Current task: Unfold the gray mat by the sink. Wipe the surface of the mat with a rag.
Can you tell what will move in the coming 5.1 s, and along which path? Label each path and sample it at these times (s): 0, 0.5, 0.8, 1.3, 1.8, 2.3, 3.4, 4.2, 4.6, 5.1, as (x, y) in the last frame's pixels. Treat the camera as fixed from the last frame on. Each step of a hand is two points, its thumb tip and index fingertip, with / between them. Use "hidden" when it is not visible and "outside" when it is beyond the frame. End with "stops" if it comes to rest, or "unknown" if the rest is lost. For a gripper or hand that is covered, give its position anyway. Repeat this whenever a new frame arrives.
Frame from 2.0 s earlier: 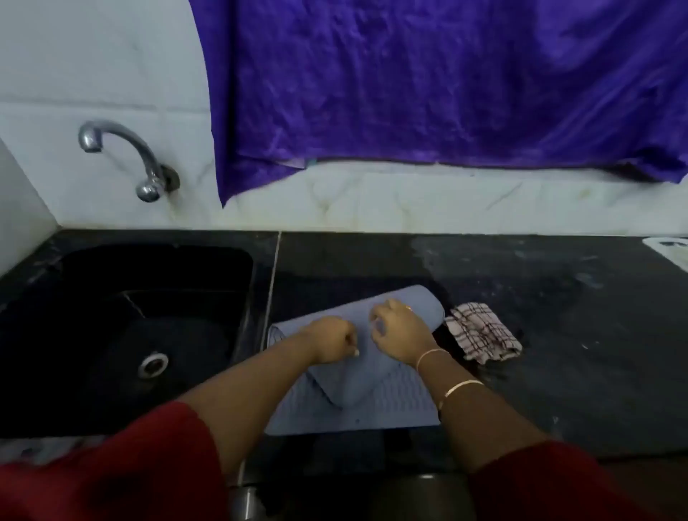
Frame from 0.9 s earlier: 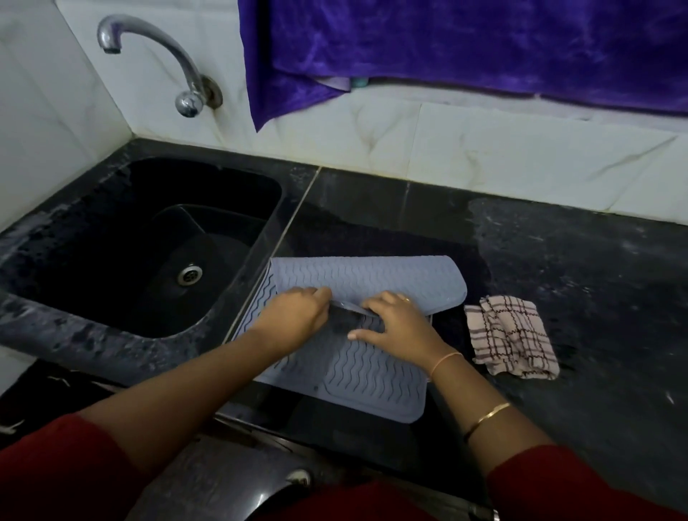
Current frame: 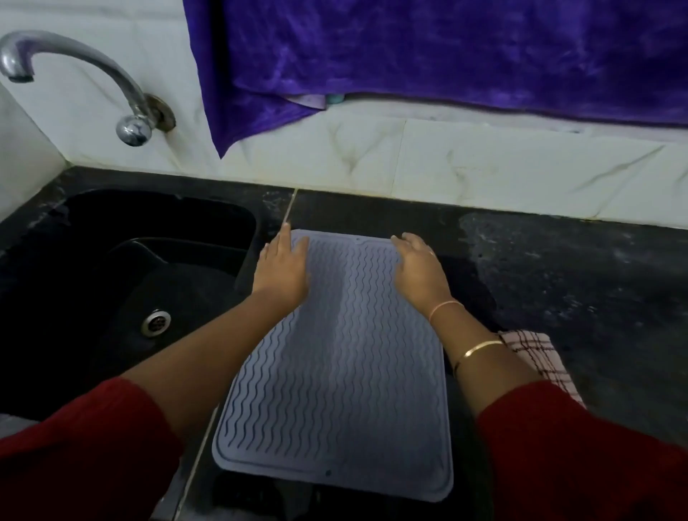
pink checkered rag: (541, 360) (529, 376) (504, 368) (446, 287) (310, 251) (311, 271) (285, 257) (296, 274) (298, 259) (292, 322)
left hand: (304, 270)/(301, 228) (345, 336)/(339, 314) (337, 340)/(331, 320) (325, 327)/(311, 294) (299, 274)/(301, 268) (287, 270)/(309, 270) (273, 318)/(275, 258) (252, 244)/(289, 229) (287, 246)/(271, 208) (294, 247)/(247, 210)
right hand: (404, 265)/(397, 236) (501, 343)/(514, 325) (525, 349)/(526, 346) (451, 245)/(445, 258) (310, 187)/(304, 199) (297, 286)/(290, 250) (290, 260)/(282, 241) (299, 281)/(285, 261) (306, 267)/(295, 243) (291, 321)/(277, 309)

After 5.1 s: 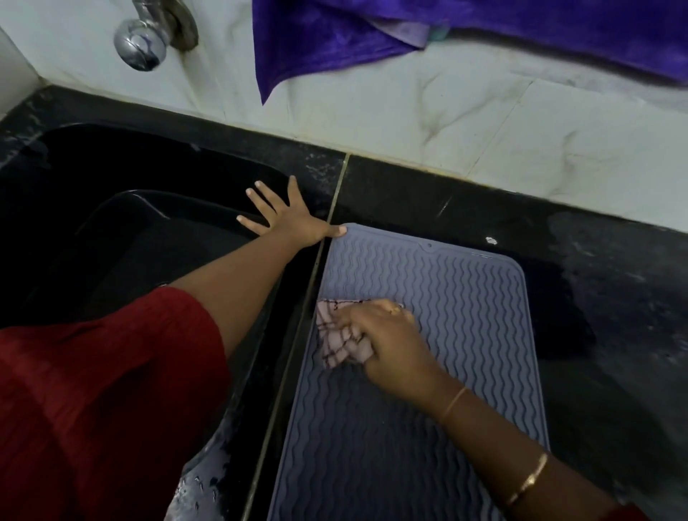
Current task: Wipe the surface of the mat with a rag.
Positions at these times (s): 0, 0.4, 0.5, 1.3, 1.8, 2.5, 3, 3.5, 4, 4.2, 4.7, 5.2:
pink checkered rag: (344, 333) (339, 276) (337, 310) (330, 360) (326, 332) (330, 326) (333, 317) (306, 491) (300, 404) (286, 508) (313, 404) outside
left hand: (348, 235)/(289, 177) (350, 233)/(291, 176) (351, 230)/(298, 173) (353, 227)/(299, 171) (354, 226)/(308, 174) (331, 260)/(351, 246) (328, 300)/(353, 265) (325, 300)/(344, 274) (315, 330)/(330, 297) (321, 326)/(330, 289) (317, 376)/(322, 328) (322, 369)/(325, 323)
right hand: (357, 347)/(337, 326) (350, 289)/(343, 263) (350, 331)/(331, 292) (348, 372)/(312, 351) (338, 338)/(313, 317) (344, 338)/(326, 311) (336, 326)/(324, 303) (317, 499)/(285, 477) (312, 412)/(313, 398) (295, 513)/(281, 482) (320, 415)/(313, 384) outside

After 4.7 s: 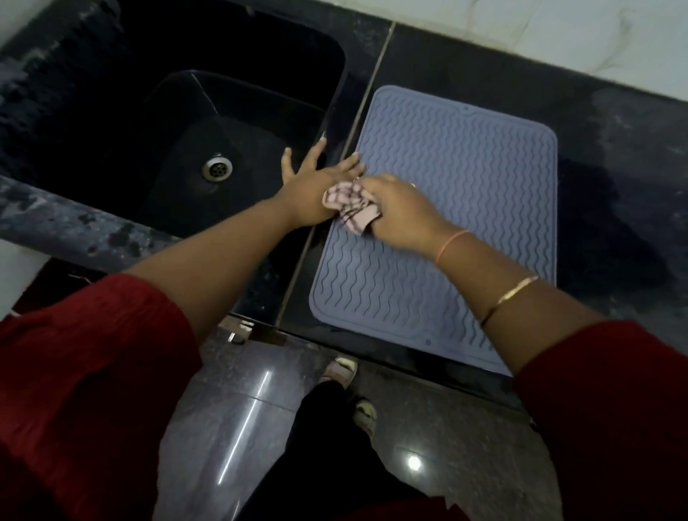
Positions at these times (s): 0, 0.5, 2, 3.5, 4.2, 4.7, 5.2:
pink checkered rag: (353, 205) (333, 329) (419, 105) (390, 118) (378, 159) (401, 145) (378, 247)
left hand: (355, 200)/(362, 163) (361, 191)/(365, 159) (358, 186)/(389, 100) (373, 175)/(396, 99) (357, 191)/(391, 119) (351, 195)/(389, 118) (350, 193)/(390, 121)
right hand: (359, 211)/(353, 191) (340, 331)/(312, 300) (415, 111)/(417, 96) (400, 126)/(391, 106) (391, 171)/(380, 149) (404, 157)/(397, 132) (395, 257)/(366, 228)

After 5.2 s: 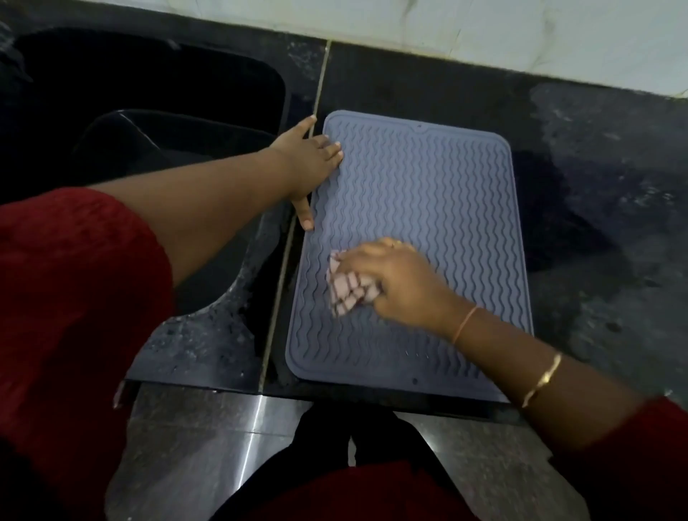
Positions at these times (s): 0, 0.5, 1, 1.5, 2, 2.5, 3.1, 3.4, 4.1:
pink checkered rag: (351, 286) (357, 275) (347, 257) (353, 234) (363, 251) (350, 366) (346, 379) (372, 278) (361, 294)
left hand: (313, 229)/(342, 148) (313, 230)/(336, 159) (313, 231)/(335, 160) (310, 232)/(342, 202) (328, 241)/(338, 200) (330, 241)/(340, 198) stops
right hand: (370, 294)/(336, 268) (367, 279)/(348, 266) (364, 269)/(338, 242) (362, 239)/(352, 220) (367, 266)/(358, 251) (371, 385)/(329, 358) (366, 389)/(329, 367) (377, 292)/(363, 274) (368, 307)/(357, 298)

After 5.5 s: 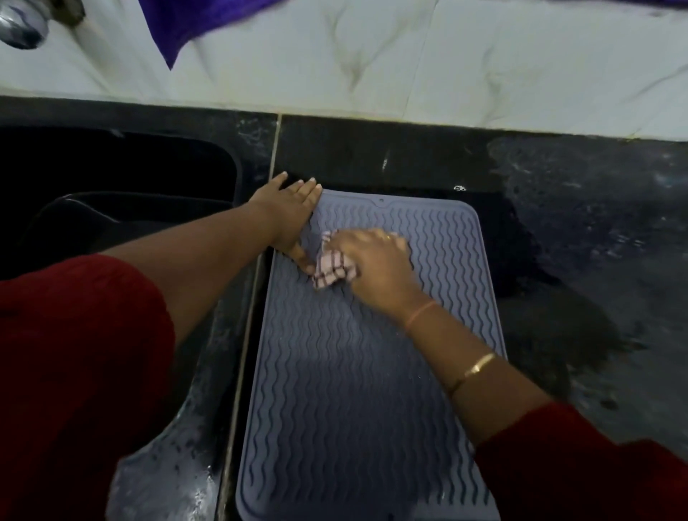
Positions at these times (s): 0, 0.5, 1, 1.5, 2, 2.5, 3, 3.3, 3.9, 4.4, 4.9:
pink checkered rag: (335, 264) (341, 234) (339, 226) (304, 206) (292, 205) (318, 217) (340, 197) (333, 306) (322, 391) (314, 373) (329, 377)
left hand: (314, 271)/(319, 180) (317, 273)/(318, 180) (318, 274)/(309, 182) (321, 269)/(302, 188) (322, 268)/(302, 188) (320, 272)/(324, 195) (317, 273)/(318, 191) (317, 270)/(317, 187) (303, 258)/(323, 229) (330, 289)/(332, 252) (332, 316)/(329, 277)
right hand: (352, 270)/(330, 241) (358, 243)/(343, 217) (358, 236)/(351, 210) (326, 208)/(316, 190) (312, 213)/(307, 193) (332, 229)/(321, 204) (346, 209)/(339, 190) (349, 308)/(329, 294) (334, 390)/(310, 368) (330, 373)/(314, 353) (342, 391)/(326, 378)

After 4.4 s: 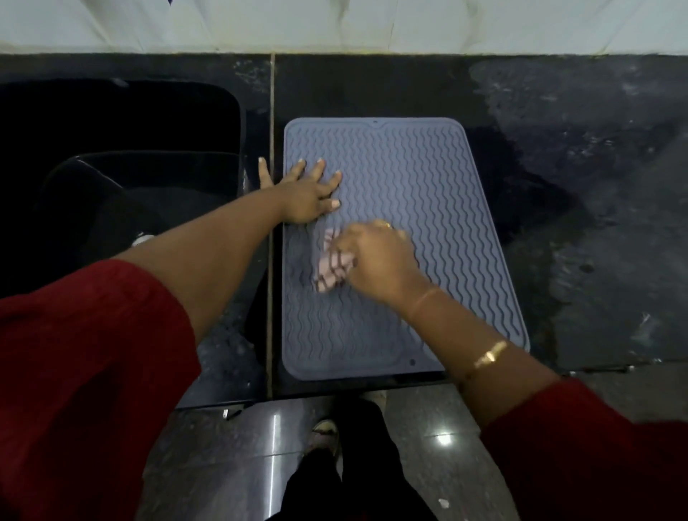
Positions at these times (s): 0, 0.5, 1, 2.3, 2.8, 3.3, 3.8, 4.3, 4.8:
pink checkered rag: (334, 263) (349, 258) (360, 332) (371, 384) (402, 291) (363, 114) (361, 200) (356, 196) (345, 162)
left hand: (339, 199)/(337, 171) (344, 220)/(338, 189) (345, 231)/(337, 187) (360, 274)/(347, 227) (334, 240)/(333, 219) (321, 197)/(330, 119) stops
right hand: (349, 260)/(332, 248) (361, 267)/(347, 260) (373, 342)/(352, 337) (388, 394)/(360, 382) (386, 284)/(383, 285) (373, 122)/(365, 107) (374, 205)/(359, 189) (372, 199)/(349, 177) (363, 167)/(350, 155)

